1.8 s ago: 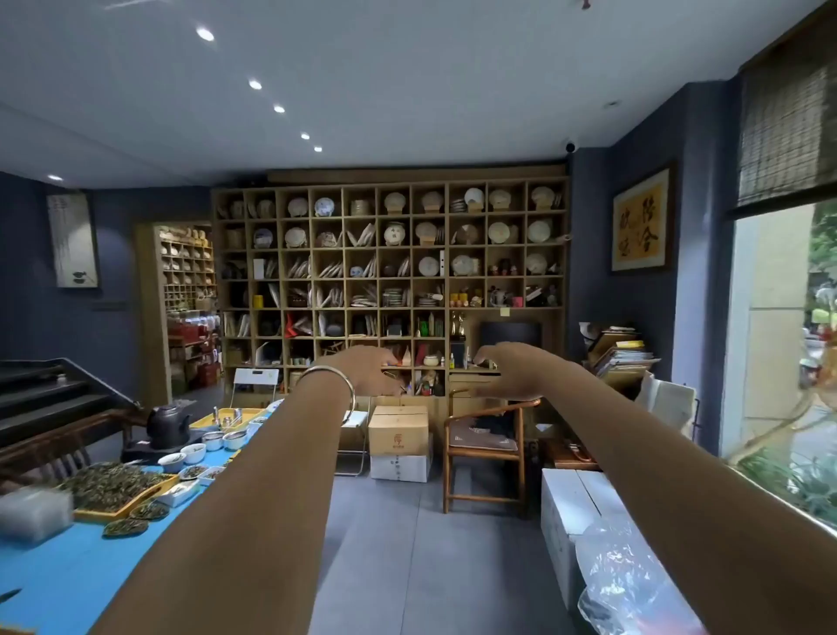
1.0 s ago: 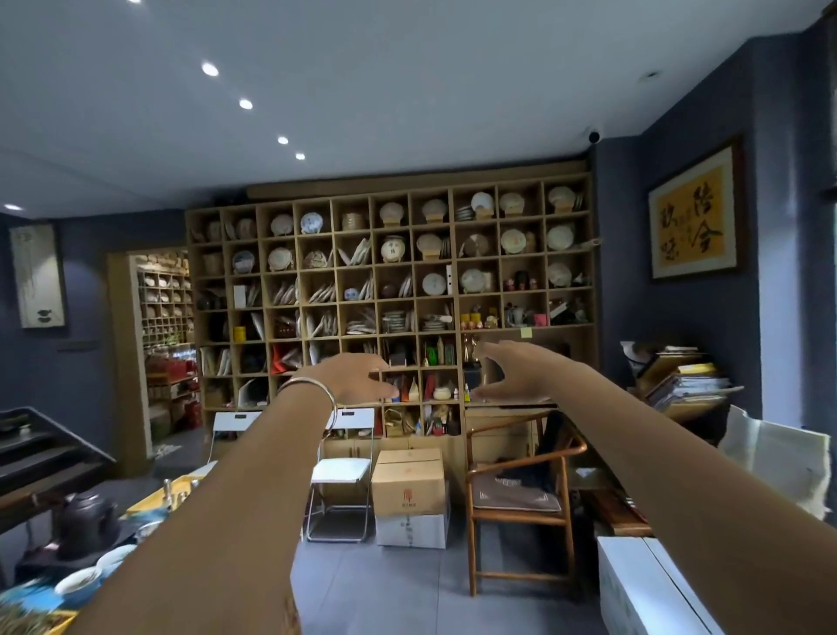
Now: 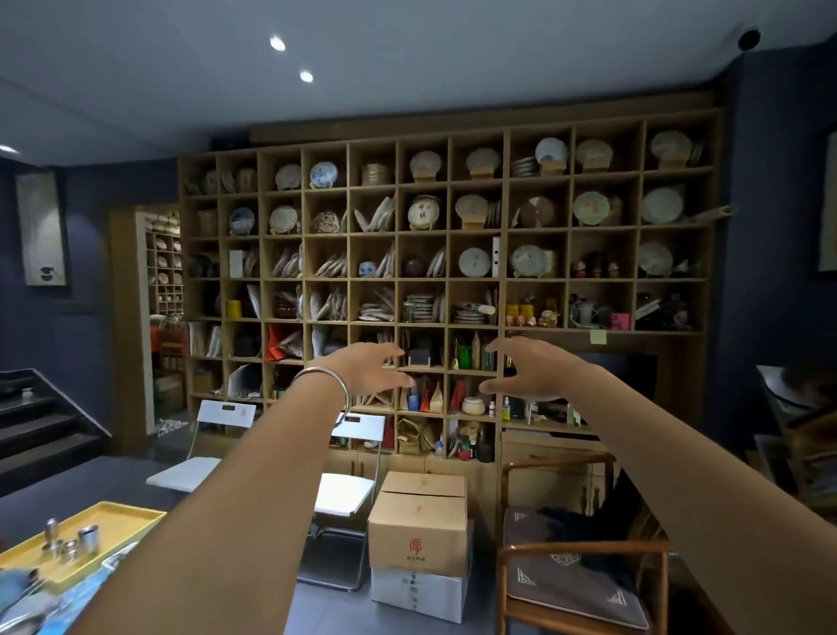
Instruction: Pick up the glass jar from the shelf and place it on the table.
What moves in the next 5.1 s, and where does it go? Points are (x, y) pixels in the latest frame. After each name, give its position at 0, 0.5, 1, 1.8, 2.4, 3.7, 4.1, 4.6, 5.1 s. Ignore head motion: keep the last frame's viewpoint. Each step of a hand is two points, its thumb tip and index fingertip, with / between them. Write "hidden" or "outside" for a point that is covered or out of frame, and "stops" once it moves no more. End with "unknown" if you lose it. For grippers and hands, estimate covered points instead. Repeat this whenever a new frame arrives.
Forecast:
clear glass jar: hidden hidden (408, 311) (408, 311) (408, 311) (409, 313) (409, 311) (374, 310) (296, 323)
glass lid with knob: hidden hidden hidden (408, 302) (408, 302) (409, 302) (408, 300) (372, 298) (295, 305)
left hand: (412, 379)/(402, 348) (397, 333)/(393, 317) (410, 332)/(406, 321) (413, 318)/(409, 311) (408, 312)/(406, 305) (415, 308)/(409, 308) (415, 307)/(407, 307) (381, 306)/(373, 304) (313, 316)/(297, 315)
right hand: (477, 386)/(484, 346) (434, 335)/(441, 313) (433, 331)/(437, 316) (431, 321)/(434, 310) (419, 314)/(422, 305) (406, 319)/(415, 315) (404, 318)/(413, 312) (372, 318)/(378, 311) (306, 333)/(299, 327)

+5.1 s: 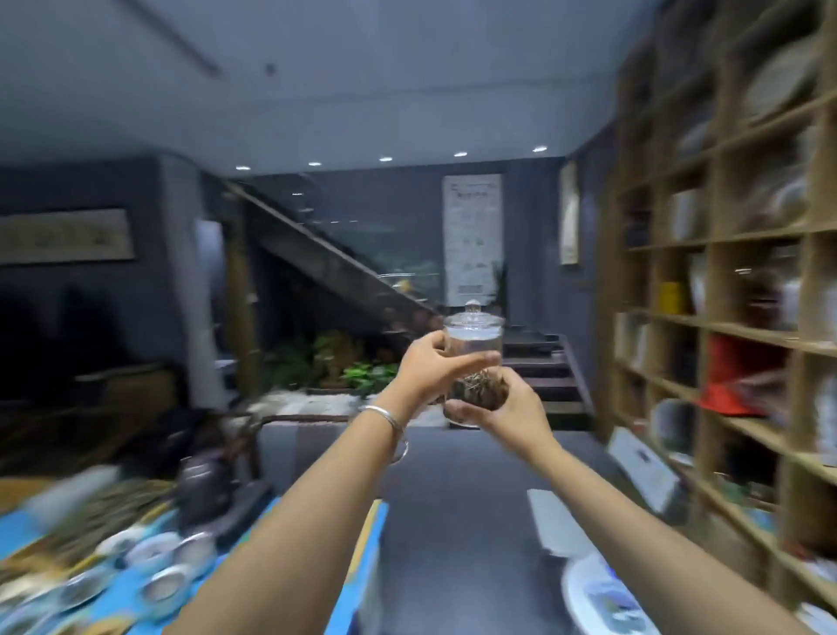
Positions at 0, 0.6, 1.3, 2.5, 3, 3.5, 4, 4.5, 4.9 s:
clear glass jar: (473, 371) outside outside outside outside outside outside outside outside
glass lid with knob: (473, 318) outside outside outside outside outside outside outside outside
left hand: (499, 363)/(477, 349) outside outside outside outside outside outside outside outside
right hand: (449, 411)/(474, 383) outside outside outside outside outside outside outside outside

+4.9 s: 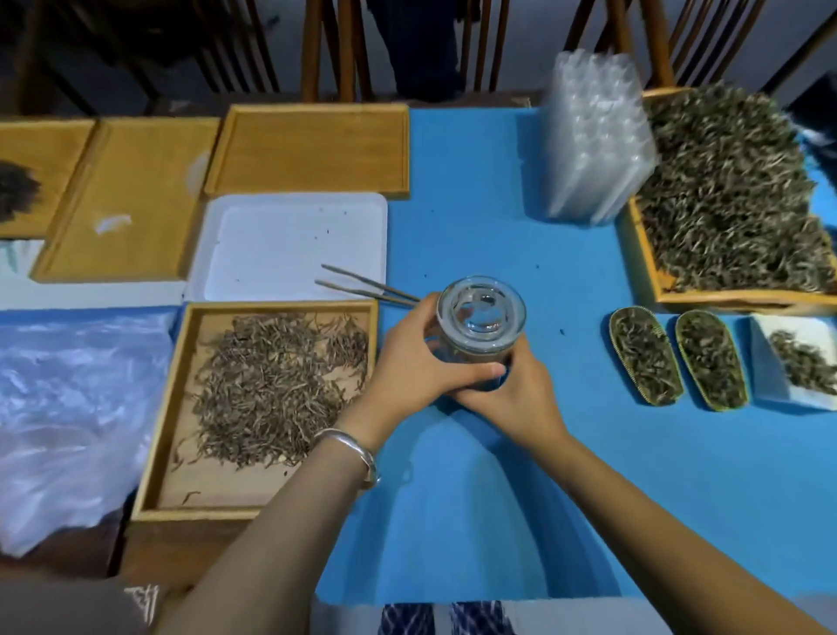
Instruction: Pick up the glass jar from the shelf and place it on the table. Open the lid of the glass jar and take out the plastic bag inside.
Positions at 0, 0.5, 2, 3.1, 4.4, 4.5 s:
clear glass jar: (473, 340) (475, 359) (467, 362) (478, 348) (331, 333) (270, 345)
glass lid with knob: (480, 312) (489, 335) (484, 337) (531, 384) (541, 374) (541, 374)
left hand: (497, 370)/(470, 307) (499, 392)/(473, 318) (481, 367)/(470, 327) (497, 395)/(462, 339) (330, 390)/(317, 316) (275, 400)/(258, 327)
right hand: (450, 388)/(478, 339) (466, 412)/(479, 350) (434, 346)/(468, 297) (566, 354)/(535, 365) (293, 375)/(328, 299) (223, 390)/(258, 311)

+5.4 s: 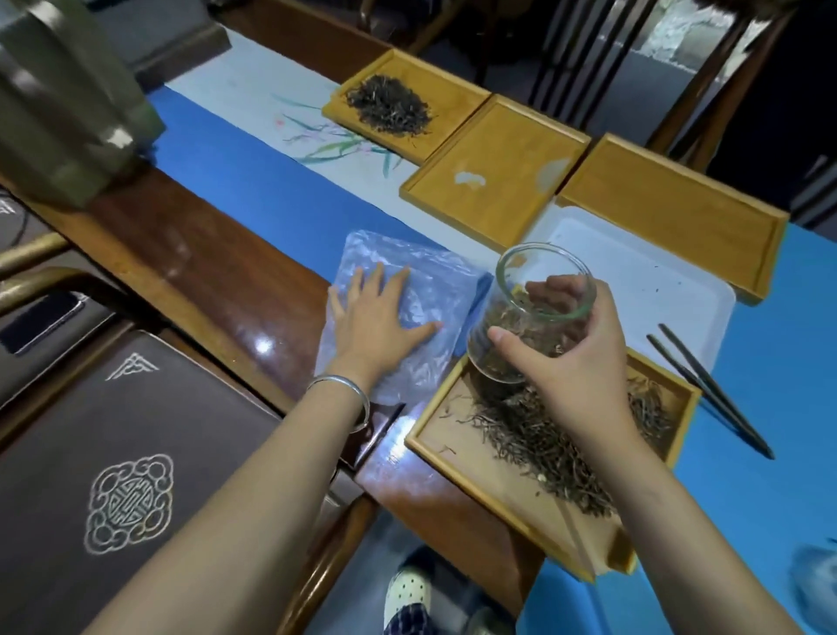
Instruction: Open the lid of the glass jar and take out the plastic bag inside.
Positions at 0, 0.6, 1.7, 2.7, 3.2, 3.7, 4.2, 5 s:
clear glass jar: (530, 314) (655, 330) outside outside outside outside hidden outside
translucent plastic bag: (403, 314) (474, 351) (793, 461) (782, 559) outside outside outside outside
left hand: (438, 318)/(407, 271) (504, 313)/(498, 281) outside outside outside outside outside outside
right hand: (495, 331)/(545, 283) (617, 347)/(663, 276) outside outside outside outside unknown

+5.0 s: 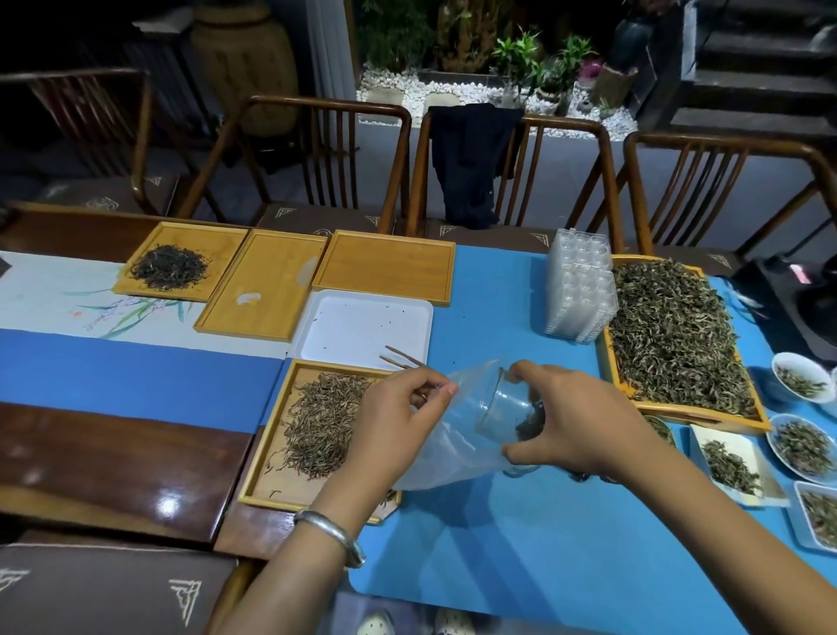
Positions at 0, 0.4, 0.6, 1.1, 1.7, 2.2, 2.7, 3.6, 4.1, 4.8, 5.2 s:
clear glass jar: (521, 412) (517, 408) (511, 409) (502, 415) (511, 410) (553, 408) (515, 428) (522, 461) (475, 466) (463, 467) (463, 467)
translucent plastic bag: (451, 432) (452, 435) (451, 444) (452, 449) (452, 452) (461, 464) (462, 463) (406, 425) (378, 419) (351, 404) (282, 421)
left hand: (451, 387)/(452, 391) (450, 385)/(454, 392) (449, 386)/(453, 393) (448, 395)/(448, 398) (443, 394)/(445, 398) (457, 406)/(458, 410) (449, 410)/(449, 413) (363, 388)/(371, 394) (327, 391)/(333, 396) (297, 354)/(307, 363) (218, 433)/(209, 414)
right hand: (508, 447)/(504, 373) (509, 446)/(499, 372) (513, 436)/(493, 373) (527, 426)/(496, 377) (529, 427)/(492, 369) (509, 413)/(501, 411) (527, 455)/(499, 402) (511, 492)/(524, 433) (465, 500)/(477, 440) (370, 411)/(354, 387) (301, 399)/(287, 394)

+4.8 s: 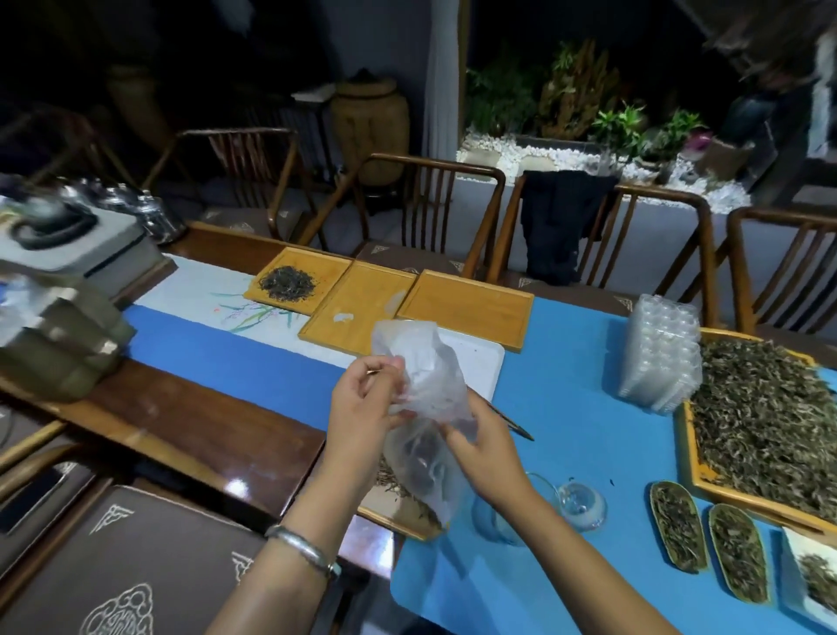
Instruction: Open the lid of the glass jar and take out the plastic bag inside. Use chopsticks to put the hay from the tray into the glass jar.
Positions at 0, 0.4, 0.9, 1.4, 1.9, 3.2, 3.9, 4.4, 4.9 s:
translucent plastic bag: (425, 412) (369, 415) (295, 388) (271, 383) (283, 394) stops
wooden chopstick-like tongs: (513, 424) (513, 424) (513, 424) (513, 424) (513, 424) (513, 424) (495, 400) (484, 439) (470, 431)
square wooden tray of hay-like tea leaves: (396, 495) (396, 495) (396, 495) (396, 495) (396, 495) (396, 495) (406, 467) (405, 464) (403, 452)
left hand: (392, 360)/(399, 368) (323, 411)/(313, 399) (276, 404)/(270, 403) (249, 409)/(243, 398) (262, 417)/(254, 408) (370, 413)/(372, 403) (353, 415)/(354, 407) (351, 427)/(353, 416) (339, 420)/(344, 402)
right hand: (440, 423)/(430, 398) (388, 398)/(379, 391) (295, 431)/(315, 400) (272, 410)/(285, 413) (283, 422)/(302, 423) (475, 423)/(485, 416) (493, 415)/(502, 422) (465, 448)/(472, 464) (460, 445)/(465, 454)

